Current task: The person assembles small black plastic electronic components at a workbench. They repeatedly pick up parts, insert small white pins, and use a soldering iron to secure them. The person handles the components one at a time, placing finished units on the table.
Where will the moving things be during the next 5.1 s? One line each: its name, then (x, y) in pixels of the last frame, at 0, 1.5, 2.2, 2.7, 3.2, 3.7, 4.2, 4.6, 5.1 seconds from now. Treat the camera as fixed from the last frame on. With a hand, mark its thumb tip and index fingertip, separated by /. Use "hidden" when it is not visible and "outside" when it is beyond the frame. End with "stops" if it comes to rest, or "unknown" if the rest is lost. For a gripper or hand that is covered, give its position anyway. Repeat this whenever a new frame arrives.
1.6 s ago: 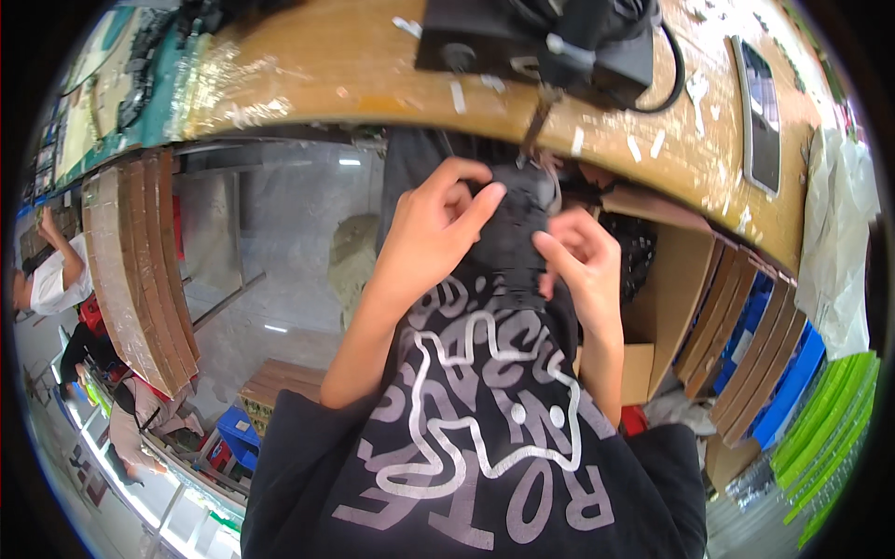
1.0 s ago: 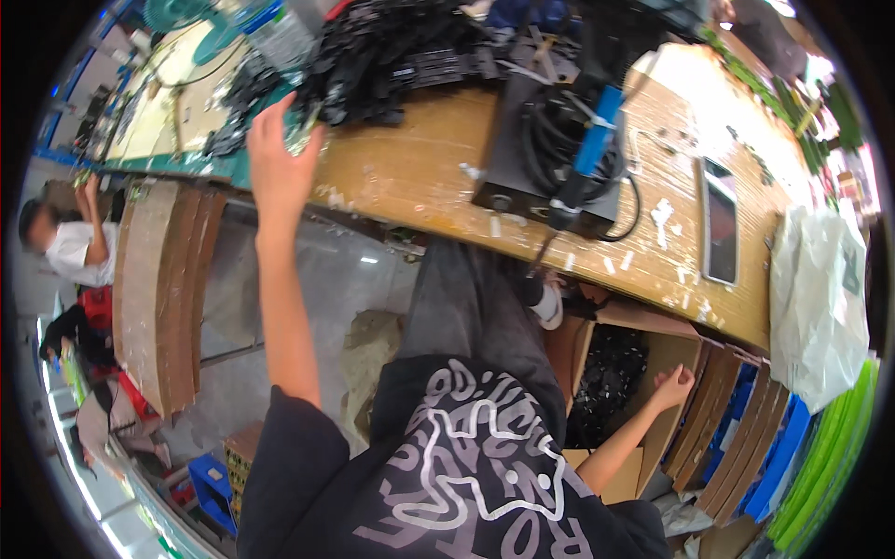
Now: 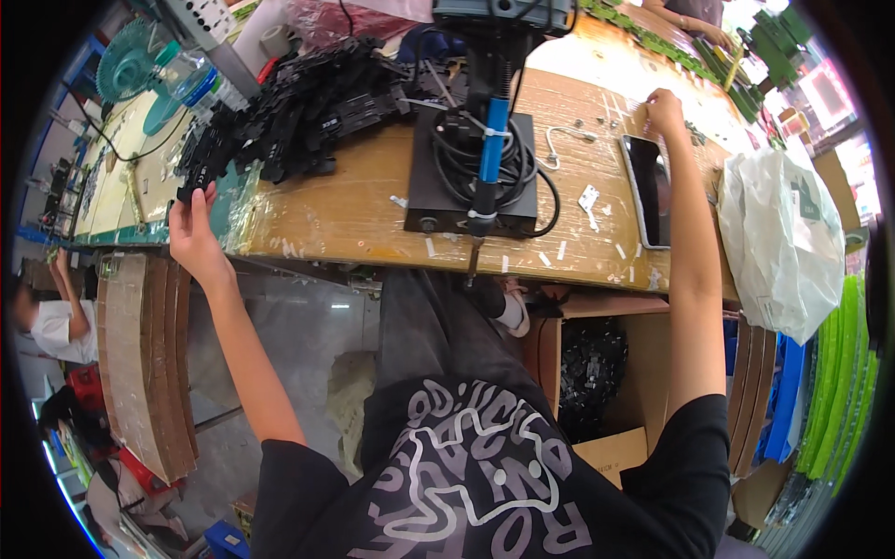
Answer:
black plastic chassis: (200, 170) (484, 386) (482, 395) (454, 416) (463, 352) (468, 348) stops
small silver-white pin: hidden (507, 375) (506, 385) (485, 336) (465, 289) (472, 283) stops
left hand: (197, 193)/(197, 188) (496, 403)/(489, 379) (494, 419)/(489, 395) (482, 370)/(505, 375) (459, 304)/(459, 304) (465, 298)/(465, 297) (462, 298)/(466, 297) stops
right hand: (652, 104)/(648, 100) (509, 381)/(522, 368) (511, 393)/(512, 374) (506, 377)/(504, 366) (482, 361)/(482, 339) (487, 358)/(487, 333) (487, 356)/(487, 333) unknown

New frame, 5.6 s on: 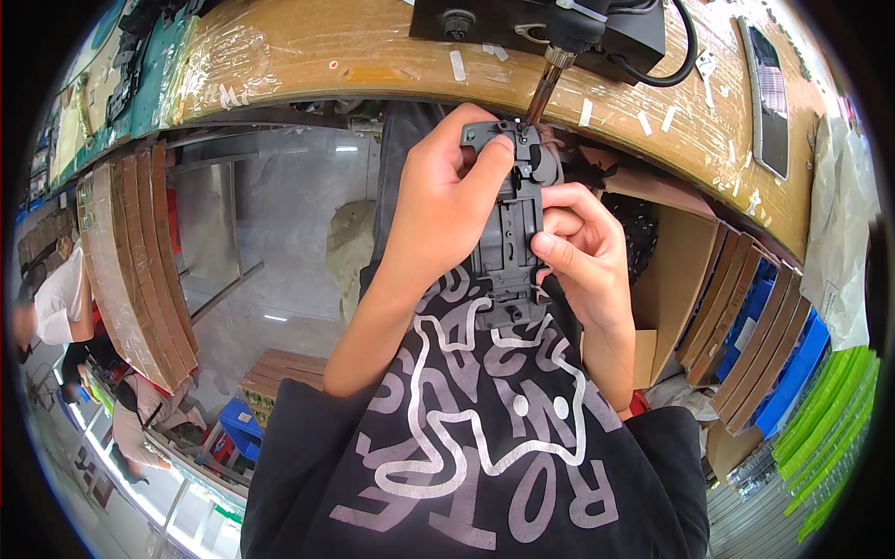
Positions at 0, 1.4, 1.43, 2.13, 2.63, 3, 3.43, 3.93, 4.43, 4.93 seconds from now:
black plastic chassis: (506, 226) (555, 211) (578, 206) hidden hidden hidden hidden hidden hidden hidden
black plastic chassis: hidden hidden hidden (138, 14) (110, 105) (319, 317) (437, 340) (499, 343) (508, 335) (505, 337)
small silver-white pin: hidden hidden hidden hidden hidden hidden hidden (716, 232) (565, 280) (561, 283)
left hand: (504, 141)/(507, 137) (459, 158)/(457, 143) (438, 155)/(437, 140) (141, 17)/(131, 28) (56, 164)/(61, 142) (283, 223)/(298, 190) (444, 324)/(488, 242) (521, 295)/(589, 284) (547, 266)/(547, 336) (545, 287)/(576, 282)
right hand: (535, 238)/(533, 202) (578, 221)/(585, 207) (588, 218)/(596, 207) (759, 258)/(767, 259) (783, 41)/(786, 37) (766, 10)/outside unknown

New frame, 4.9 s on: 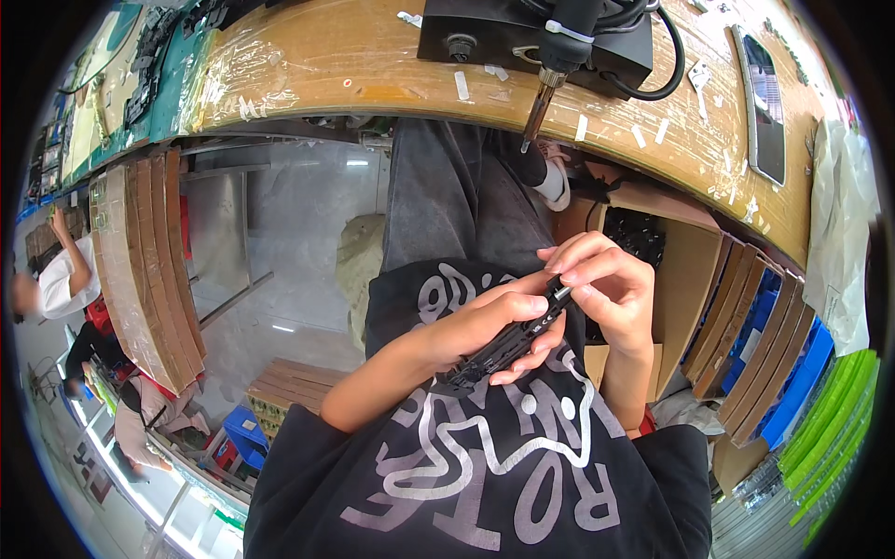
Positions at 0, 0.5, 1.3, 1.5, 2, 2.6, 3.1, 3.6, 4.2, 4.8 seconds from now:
black plastic chassis: (506, 344) (505, 342) (503, 326) (473, 335) (505, 268) (507, 242) (509, 243) (506, 238) (510, 235) (511, 232)
small silver-white pin: (561, 292) (559, 291) (555, 283) (550, 255) (534, 187) (524, 148) (527, 147) (523, 144) (525, 138) (526, 133)
left hand: (546, 295)/(577, 292) (548, 298)/(577, 285) (535, 270)/(554, 260) (529, 285)/(547, 281) (515, 209)/(519, 195) (511, 174)/(508, 161) (513, 175)/(512, 162) (513, 170)/(508, 152) (510, 164)/(506, 144) (510, 160)/(507, 138)
right hand: (570, 290)/(566, 282) (569, 290)/(567, 280) (559, 283)/(561, 268) (554, 298)/(554, 283) (547, 215)/(554, 183) (533, 247)/(533, 214) (535, 245)/(535, 213) (533, 238)/(532, 210) (536, 233)/(535, 205) (538, 227)/(537, 199)

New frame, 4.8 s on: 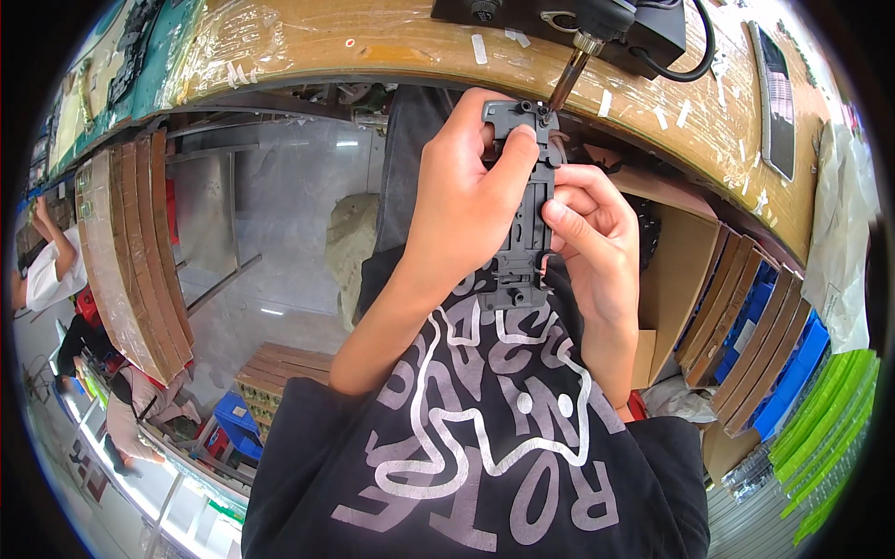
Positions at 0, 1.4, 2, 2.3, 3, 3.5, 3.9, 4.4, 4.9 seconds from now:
black plastic chassis: hidden hidden hidden hidden (78, 111) (450, 262) (528, 271) (524, 262) (528, 253)
small silver-white pin: hidden hidden (776, 23) (773, 22) (798, 165) (616, 261) (560, 280) (549, 259) (545, 252)
right hand: (552, 205)/(550, 176) (777, 251)/(781, 252) (774, 28)/(780, 32) (771, 27)/(770, 27) (796, 175)/(803, 163) (597, 268)/(625, 258) (564, 286)/(585, 273) (556, 264)/(574, 254) (552, 256)/(569, 247)

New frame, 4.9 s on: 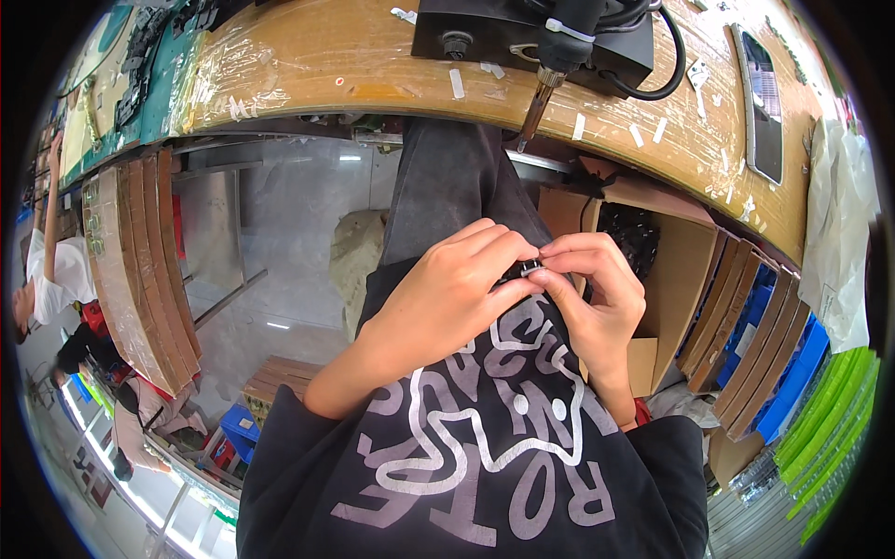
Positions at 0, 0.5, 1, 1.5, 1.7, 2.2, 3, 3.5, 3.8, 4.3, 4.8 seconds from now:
black plastic chassis: (515, 271) (520, 256) (527, 253) (530, 253) (532, 256) (534, 261) (466, 352) (502, 250) (506, 246) stops
small silver-white pin: (531, 270) (532, 256) (537, 252) (538, 252) (540, 255) hidden hidden (513, 156) (517, 148) stops
left hand: (537, 288)/(530, 259) (535, 273)/(528, 245) (527, 269)/(537, 235) (519, 266)/(543, 232) (522, 268)/(545, 236) (518, 273)/(545, 226) (512, 314)/(542, 305) (506, 196)/(504, 185) (507, 189)/(505, 178) stops
right hand: (538, 273)/(554, 264) (540, 259)/(554, 252) (541, 254)/(555, 247) (540, 258)/(556, 250) (544, 262)/(558, 252) (542, 258)/(552, 246) (550, 321)/(543, 304) (519, 255)/(517, 232) (522, 245)/(521, 228) stops

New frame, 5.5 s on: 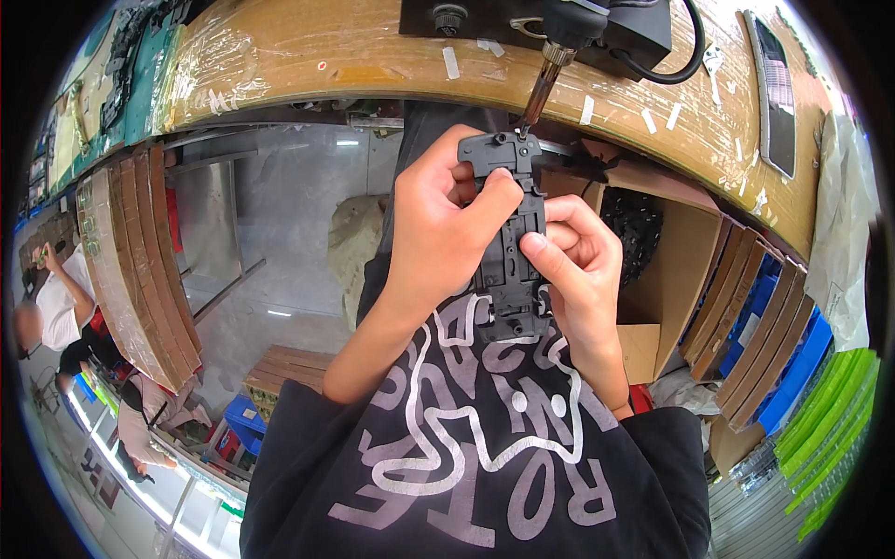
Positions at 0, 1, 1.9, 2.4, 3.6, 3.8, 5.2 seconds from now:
black plastic chassis: (509, 238) (505, 227) (506, 221) (637, 229) hidden hidden hidden
black plastic chassis: hidden hidden hidden hidden hidden (164, 116) (515, 306)
small silver-white pin: (517, 131) (515, 120) (516, 113) hidden hidden hidden hidden
left hand: (509, 178)/(507, 162) (506, 163)/(507, 149) (505, 156)/(506, 139) (293, 151)/(306, 120) unknown
right hand: (526, 238)/(525, 220) (525, 225)/(524, 207) (525, 214)/(523, 199) (656, 236)/(658, 240) (763, 17)/(766, 17) unknown

